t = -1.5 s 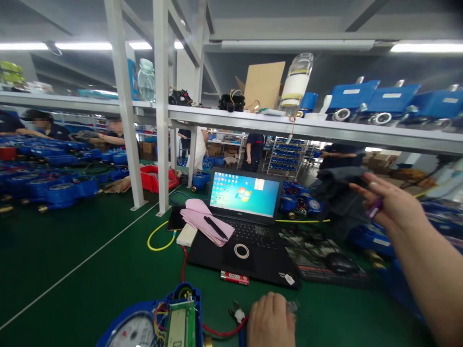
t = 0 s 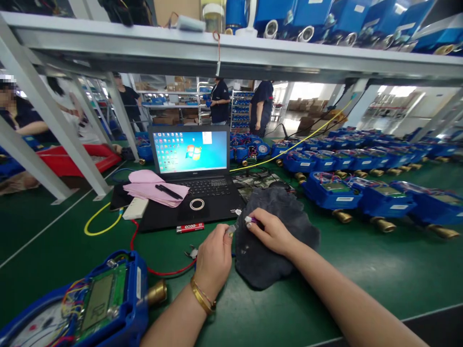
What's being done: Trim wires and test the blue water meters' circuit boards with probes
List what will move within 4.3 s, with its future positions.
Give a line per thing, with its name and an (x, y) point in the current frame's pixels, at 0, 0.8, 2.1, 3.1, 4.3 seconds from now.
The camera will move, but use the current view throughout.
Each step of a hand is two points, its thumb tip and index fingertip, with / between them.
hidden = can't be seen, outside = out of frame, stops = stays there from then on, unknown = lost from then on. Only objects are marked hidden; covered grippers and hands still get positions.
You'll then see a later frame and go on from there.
purple lighter: (251, 221) (249, 228) (246, 228) (260, 218) (251, 224)
right hand: (249, 223)/(248, 224) (247, 227)/(245, 231) (245, 227)/(243, 232) (251, 225)/(254, 228) (239, 228)/(245, 232)

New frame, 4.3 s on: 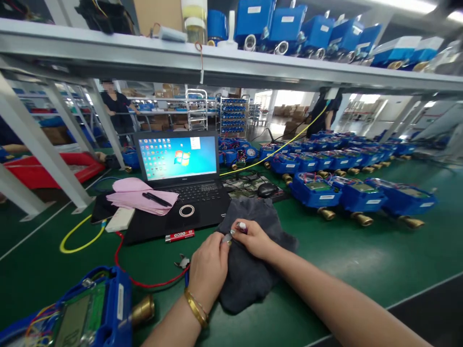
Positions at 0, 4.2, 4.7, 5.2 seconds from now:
purple lighter: (242, 227) hidden hidden (251, 221)
test probe with red cable: (184, 263) hidden hidden (78, 325)
blue water meter with open circuit board: (69, 318) (69, 318) (69, 318) outside

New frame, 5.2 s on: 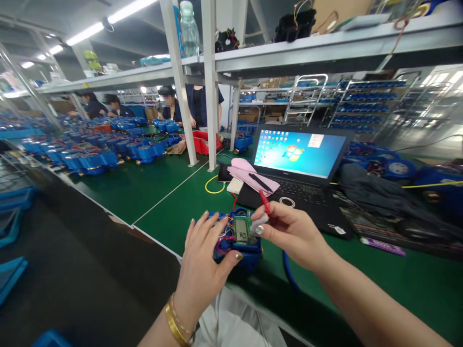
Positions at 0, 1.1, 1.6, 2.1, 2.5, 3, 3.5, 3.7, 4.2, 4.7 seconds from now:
test probe with red cable: (259, 223) (251, 243) (251, 246) (251, 243) stops
blue water meter with open circuit board: (230, 239) (231, 260) (227, 263) (224, 259) (224, 258) (224, 256) (224, 256) (224, 256) (227, 255) (228, 254)
left hand: (236, 251)/(226, 220) (236, 261)/(231, 240) (235, 260)/(230, 242) (234, 257)/(230, 240) stops
right hand: (255, 229)/(254, 225) (248, 248)/(245, 247) (250, 252)/(246, 252) (249, 247)/(245, 249) (249, 245)/(243, 247) stops

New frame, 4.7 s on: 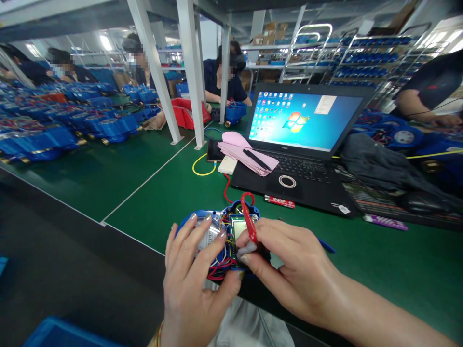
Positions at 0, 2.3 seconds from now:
left hand: (225, 261)/(225, 240) (217, 255)/(219, 236)

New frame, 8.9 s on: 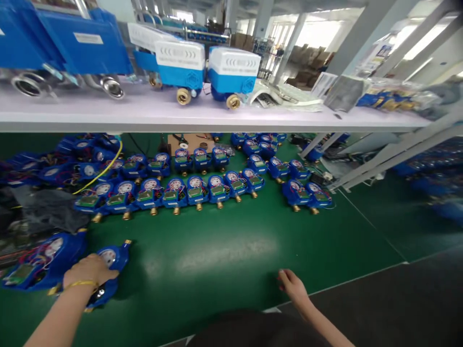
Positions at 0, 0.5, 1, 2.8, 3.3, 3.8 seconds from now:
blue water meter with open circuit board: (103, 272) (213, 256) (273, 240) hidden hidden (234, 252)
right hand: (277, 269)/(276, 273) (229, 262)/(226, 262) (278, 244)/(275, 246) (267, 293)/(269, 299) unknown

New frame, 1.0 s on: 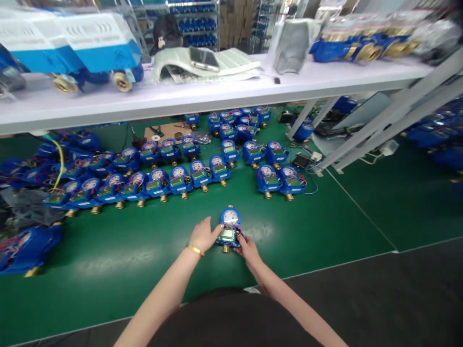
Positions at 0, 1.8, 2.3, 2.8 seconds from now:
blue water meter with open circuit board: (229, 229) hidden hidden (188, 242)
right hand: (238, 233)/(236, 235) (221, 278)/(220, 284) unknown

